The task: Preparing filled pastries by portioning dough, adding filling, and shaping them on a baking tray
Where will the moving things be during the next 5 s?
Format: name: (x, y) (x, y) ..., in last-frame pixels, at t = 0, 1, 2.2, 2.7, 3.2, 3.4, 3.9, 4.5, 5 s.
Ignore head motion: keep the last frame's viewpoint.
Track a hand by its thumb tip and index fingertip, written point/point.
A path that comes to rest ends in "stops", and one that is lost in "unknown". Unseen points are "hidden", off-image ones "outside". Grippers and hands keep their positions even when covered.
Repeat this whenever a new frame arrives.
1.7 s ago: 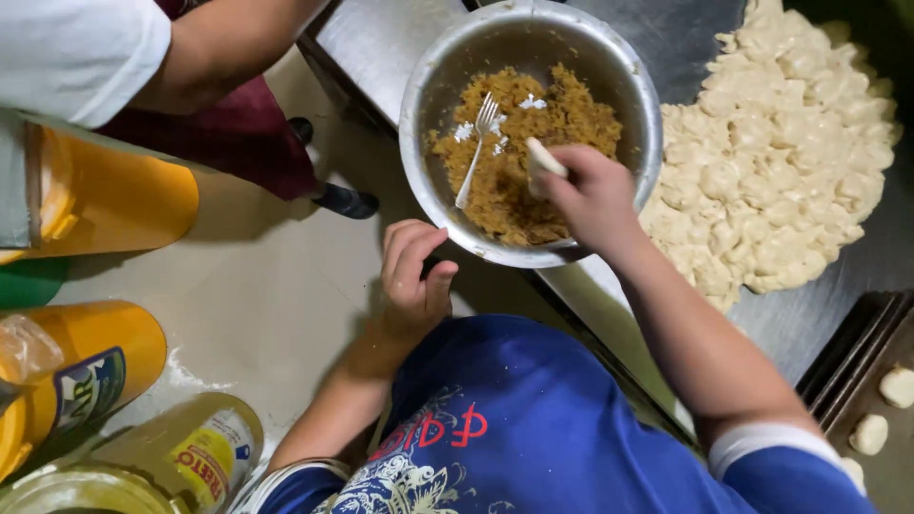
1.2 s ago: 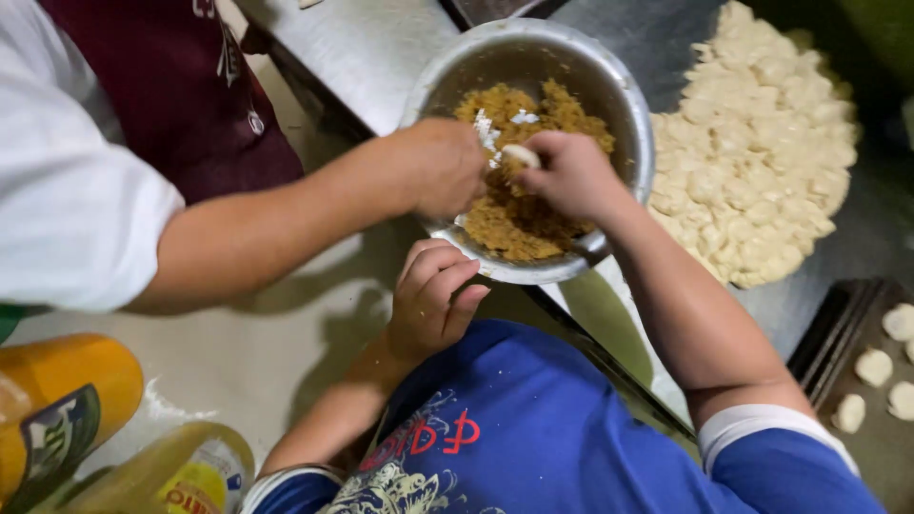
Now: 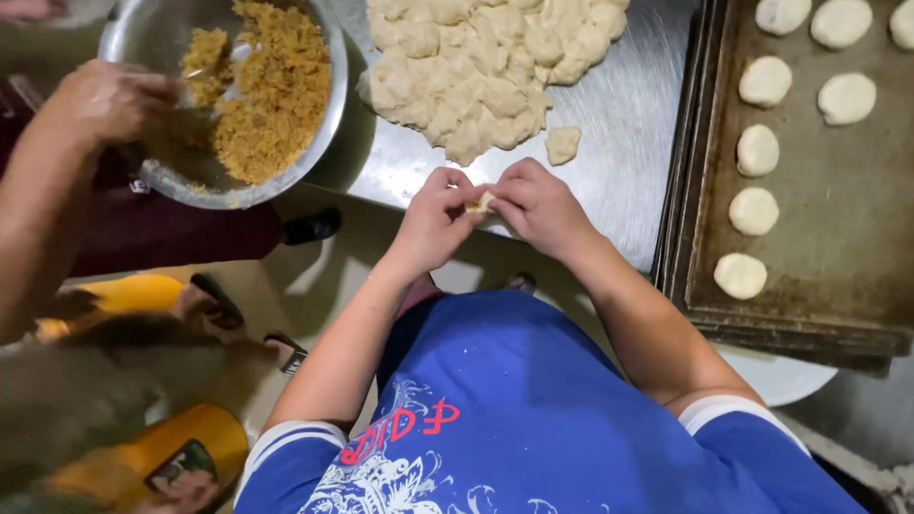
dough piece for filled pastry: (481, 204) (495, 209) (826, 170) stops
dough piece for filled pastry: hidden hidden hidden (546, 17) (268, 201) (216, 67) (237, 19) (240, 56) (309, 76)
left hand: (481, 218)/(487, 193) (466, 196)/(474, 176) (543, 54)/(543, 53) (519, 76)/(510, 28) (203, 192)/(238, 165) (101, 243)/(147, 198) (39, 257)/(86, 227) (196, 46)/(242, 51) (332, 98)/(263, 53)
right hand: (491, 204)/(491, 196) (487, 202)/(502, 194) (814, 172)/(798, 170) (667, 162)/(683, 97) (312, 187)/(311, 180) (232, 54)/(239, 43) (262, 34)/(256, 19) (250, 51)/(257, 28) (332, 82)/(322, 67)

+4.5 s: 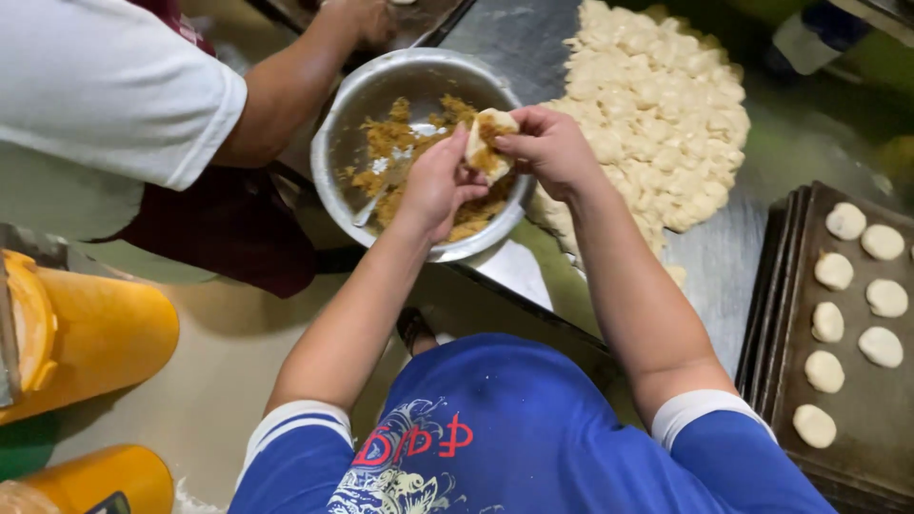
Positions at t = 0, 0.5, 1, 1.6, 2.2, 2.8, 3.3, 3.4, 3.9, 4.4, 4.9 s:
dough piece for filled pastry: (490, 144) (552, 177) (602, 264) (606, 304) (596, 294) (880, 371) (884, 381) (868, 382) (875, 393) stops
dough piece for filled pastry: hidden hidden hidden hidden hidden hidden hidden hidden (602, 146) (688, 261) (493, 282)
left hand: (465, 129)/(481, 139) (551, 195)/(510, 148) (595, 256)/(595, 238) (588, 308)/(593, 278) (582, 321)/(594, 299) (627, 316)/(636, 302) (676, 301)/(674, 294) (640, 271)/(643, 262) (603, 148)/(605, 154) (692, 253)/(686, 230) (482, 261)/(488, 242)
right hand: (496, 143)/(502, 127) (575, 187)/(562, 173) (603, 289)/(605, 242) (610, 323)/(630, 301) (599, 313)/(601, 313) (863, 373)/(880, 390) (822, 396)/(859, 387) (833, 414)/(852, 382) (913, 390)/outside (706, 292)/(712, 248) (506, 264)/(496, 260)

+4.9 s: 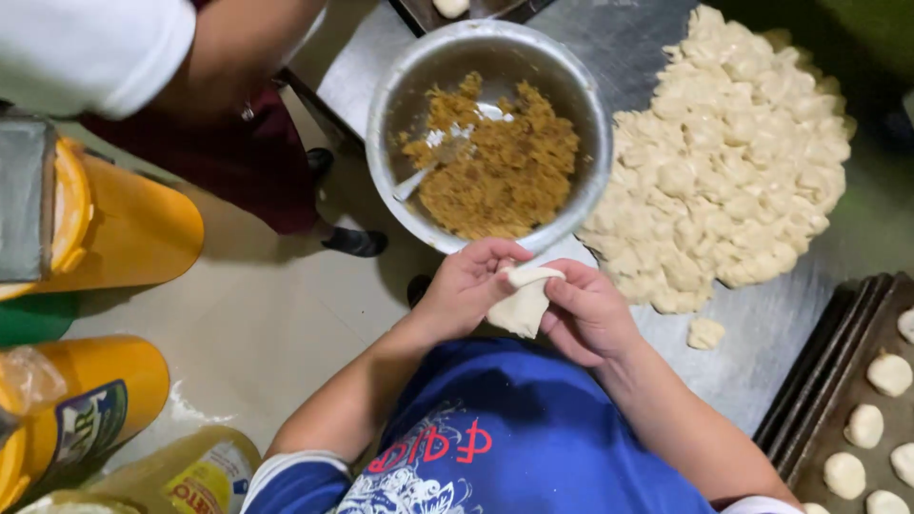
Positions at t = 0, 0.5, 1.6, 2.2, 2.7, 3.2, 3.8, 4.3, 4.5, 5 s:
dough piece for filled pastry: (523, 298) (501, 145) (624, 270) (612, 343) (613, 347) (611, 341) outside outside outside outside
left hand: (517, 275)/(528, 253) (409, 263)/(421, 242) (649, 265)/(648, 256) (638, 376)/(648, 357) (621, 353)/(626, 342) (631, 364)/(635, 355) (700, 373)/(718, 358) (756, 309)/(776, 293) (749, 284)/(744, 283) (802, 442)/(794, 450)
right hand: (542, 283)/(532, 276) (496, 157)/(496, 144) (641, 280)/(654, 265) (650, 370)/(654, 355) (642, 368)/(645, 361) (624, 351)/(644, 348) outside outside outside (768, 454)/(780, 434)

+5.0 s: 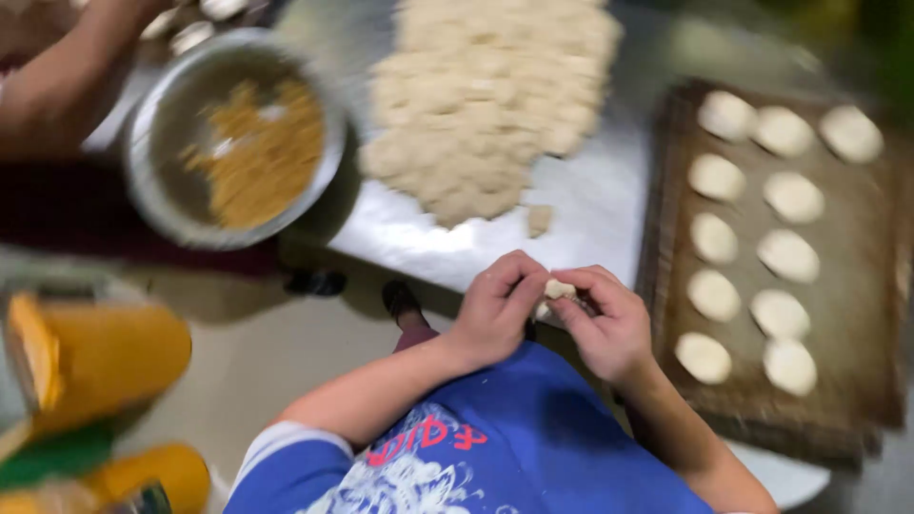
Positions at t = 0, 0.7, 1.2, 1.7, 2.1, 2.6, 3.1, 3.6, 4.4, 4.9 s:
dough piece for filled pastry: (554, 293) (216, 96) (226, 84) (299, 130) (443, 212) (486, 279) (496, 278) (488, 272) (883, 393) (866, 383)
left hand: (541, 274)/(548, 285) (169, 274)/(135, 260) (167, 233)/(108, 222) (265, 114)/(293, 113) (430, 224)/(426, 200) (482, 288)/(489, 274) (483, 283)/(487, 267) (473, 288)/(476, 277) (691, 356)/(708, 336) (587, 209)/(585, 181)
right hand: (552, 302)/(555, 278) (205, 99)/(222, 102) (225, 90)/(233, 85) (276, 113)/(287, 112) (444, 217)/(443, 191) (492, 282)/(488, 271) (503, 289)/(507, 277) (492, 286)/(501, 264) (807, 397)/(874, 394) (807, 406)/(846, 368)

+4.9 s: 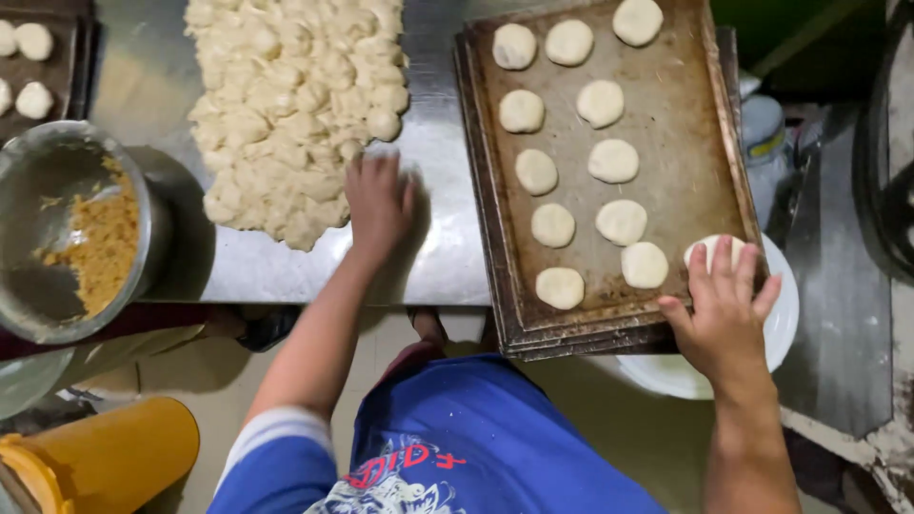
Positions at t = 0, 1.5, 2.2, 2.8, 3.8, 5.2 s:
dough piece for filled pastry: hidden hidden (138, 191) (355, 240) (379, 274) (524, 233)
left hand: (411, 180)/(398, 154) (60, 399)/(77, 388) (33, 253)/(48, 229) (298, 249)/(306, 237) (346, 290)/(355, 263) (340, 264)/(336, 229)
right hand: (661, 300)/(698, 249) (135, 208)/(139, 196) (56, 206)/(65, 193) (333, 238)/(341, 223) (352, 284)/(353, 261) (475, 234)/(496, 236)

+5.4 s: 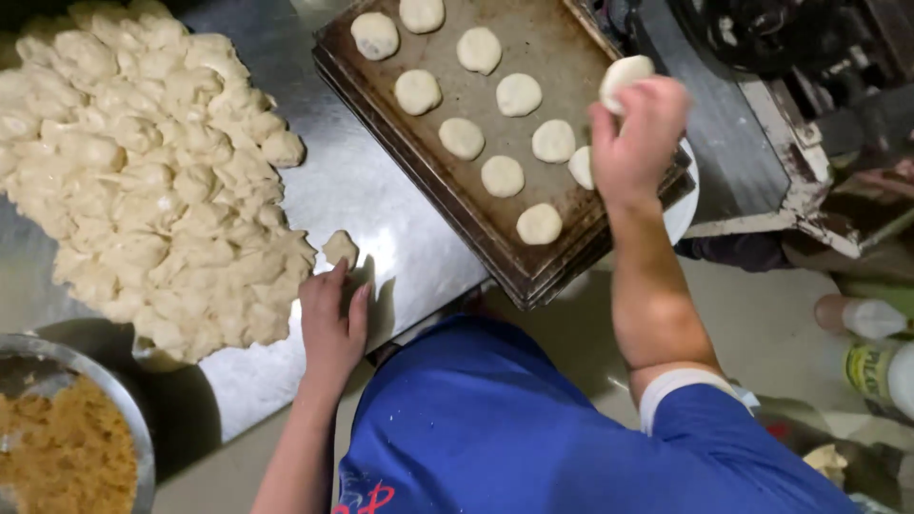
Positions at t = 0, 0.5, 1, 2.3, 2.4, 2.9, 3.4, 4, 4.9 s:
dough piece for filled pastry: hidden hidden (352, 309) outside outside (215, 361) (350, 334) (374, 313) (694, 61)
left hand: (363, 289)/(346, 259) (302, 158)/(292, 150) (345, 315)/(351, 303) outside outside (182, 387)/(184, 359) (353, 352)/(336, 330) (369, 328)/(366, 314) (327, 332)/(318, 318)
right hand: (581, 122)/(606, 114) (625, 122)/(622, 140) (361, 318)/(357, 312) outside outside (210, 361)/(205, 332) (360, 341)/(338, 312) (387, 311)/(379, 301) (685, 87)/(711, 75)

